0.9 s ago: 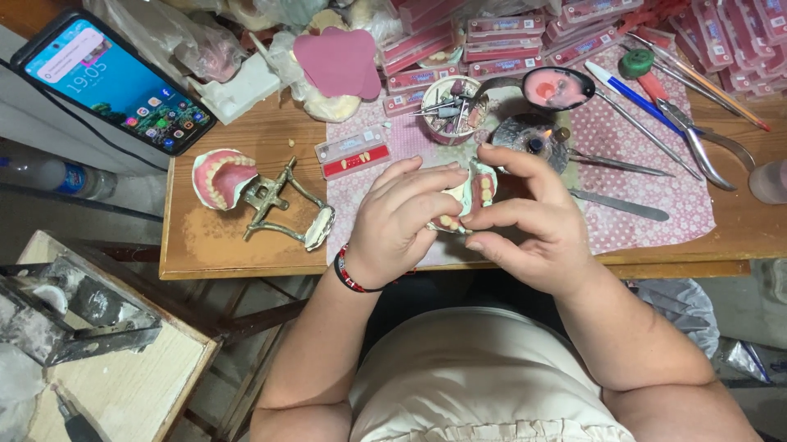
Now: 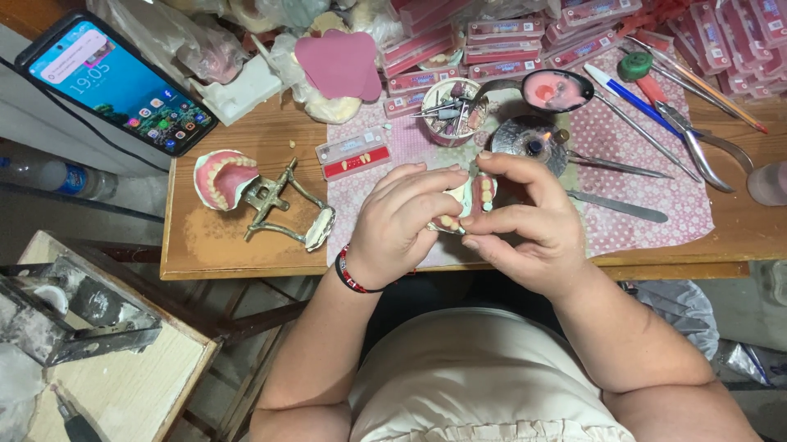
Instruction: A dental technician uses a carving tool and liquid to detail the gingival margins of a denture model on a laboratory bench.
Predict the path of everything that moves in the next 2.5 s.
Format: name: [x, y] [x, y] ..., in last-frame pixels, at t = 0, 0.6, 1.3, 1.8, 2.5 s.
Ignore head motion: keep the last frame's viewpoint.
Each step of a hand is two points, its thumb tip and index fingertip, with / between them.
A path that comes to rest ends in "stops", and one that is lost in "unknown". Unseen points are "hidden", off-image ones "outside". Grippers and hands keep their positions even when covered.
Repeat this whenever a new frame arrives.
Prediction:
plaster dental model with pink wax and teeth: [465, 201] [464, 204] [462, 201] [450, 208] [442, 206]
left hand: [456, 210]/[459, 213] [457, 213]/[459, 215] [458, 213]/[458, 212] [442, 240]/[446, 208] [448, 235]/[448, 215]
right hand: [465, 234]/[467, 224] [466, 236]/[468, 226] [468, 243]/[473, 209] [460, 233]/[478, 166] [455, 227]/[451, 181]

